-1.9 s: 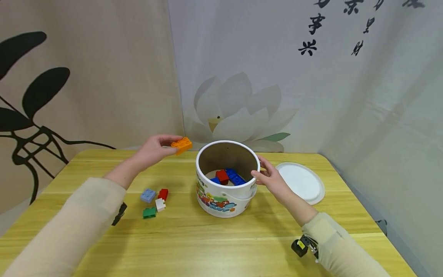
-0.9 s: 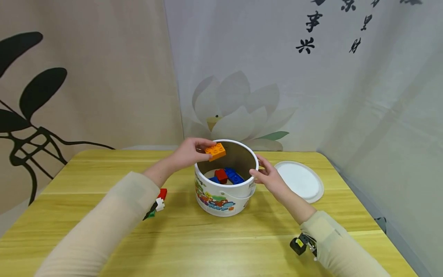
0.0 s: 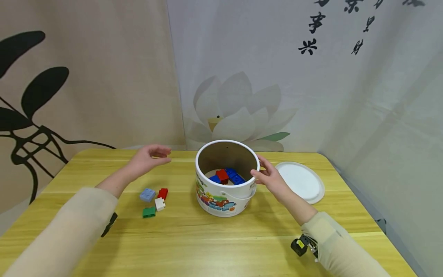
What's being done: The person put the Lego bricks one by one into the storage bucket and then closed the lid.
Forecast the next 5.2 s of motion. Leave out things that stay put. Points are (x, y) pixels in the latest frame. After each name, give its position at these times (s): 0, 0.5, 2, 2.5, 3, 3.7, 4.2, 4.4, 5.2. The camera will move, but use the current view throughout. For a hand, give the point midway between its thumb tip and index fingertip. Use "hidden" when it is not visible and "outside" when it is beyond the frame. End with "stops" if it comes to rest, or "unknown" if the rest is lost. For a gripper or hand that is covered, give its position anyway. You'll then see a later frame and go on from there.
light blue Lego brick: (147, 195) (147, 195) (145, 182) (154, 163) (173, 149) (209, 150) hidden hidden hidden
left hand: (168, 155) (151, 179) (145, 182) (153, 162) (171, 149) (207, 150) (211, 152) (198, 147) (158, 184)

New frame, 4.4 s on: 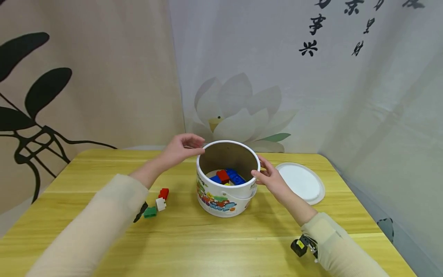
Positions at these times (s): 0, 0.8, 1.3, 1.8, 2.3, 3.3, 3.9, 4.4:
red Lego brick: (164, 193) (164, 193) (165, 192) (167, 187) (164, 179) (169, 150) (194, 147) (214, 152)
left hand: (200, 147) (160, 184) (164, 191) (165, 188) (163, 178) (166, 148) (191, 145) (210, 150)

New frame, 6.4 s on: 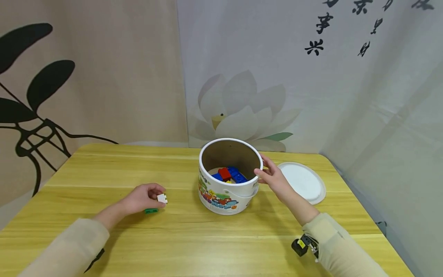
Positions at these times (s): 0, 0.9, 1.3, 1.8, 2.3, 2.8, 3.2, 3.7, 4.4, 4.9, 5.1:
white Lego brick: (162, 199) (163, 187) (163, 176) (168, 160) (178, 148) (197, 143) (213, 145) (225, 155) (245, 179) stops
left hand: (163, 198) (162, 186) (162, 175) (166, 159) (177, 148) (195, 143) (212, 145) (221, 153) (173, 164) (151, 185) (148, 192)

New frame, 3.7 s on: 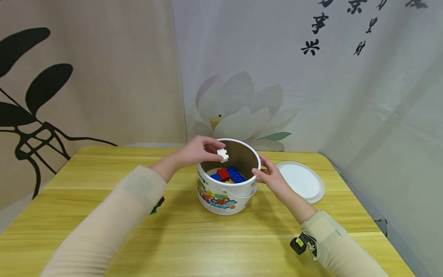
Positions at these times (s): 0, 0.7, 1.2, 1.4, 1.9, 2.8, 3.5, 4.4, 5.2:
white Lego brick: (223, 155) (244, 178) stops
green Lego brick: (153, 212) (153, 212) (153, 212) (153, 212) (151, 209) (156, 188) (171, 159) (204, 149) (221, 152)
left hand: (219, 153) (171, 165) (150, 186) (147, 193) (149, 210) (153, 188) (167, 159) (199, 150) (216, 152)

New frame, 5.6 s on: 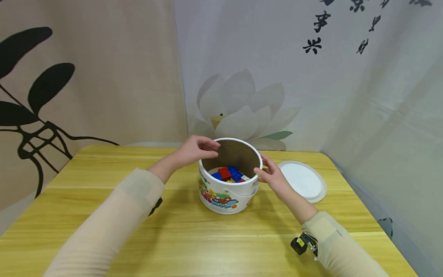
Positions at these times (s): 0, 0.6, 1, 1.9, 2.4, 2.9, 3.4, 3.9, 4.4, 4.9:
white round bucket lid: (301, 182) (301, 182) (301, 182) (303, 182) (303, 182) (304, 186) (310, 186) (319, 174) (321, 165) (303, 154)
left hand: (214, 151) (217, 149) (255, 150) (287, 181) (280, 183) (280, 183) (285, 182) (291, 172) (287, 161) (265, 149)
right hand: (252, 161) (263, 158) (293, 156) (318, 170) (320, 172) (318, 183) (330, 183) (340, 172) (341, 162) unknown

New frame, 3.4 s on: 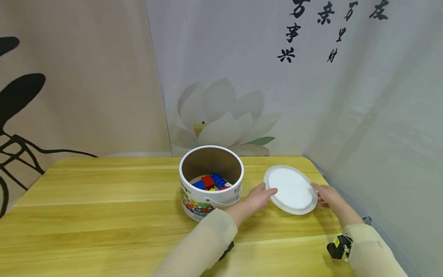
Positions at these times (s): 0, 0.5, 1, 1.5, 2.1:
white round bucket lid: (291, 189) (298, 177) (298, 169) (279, 159) hidden
left hand: (266, 186) (270, 176) (266, 165) (244, 154) unknown
right hand: (310, 185) (318, 175) (318, 165) unknown

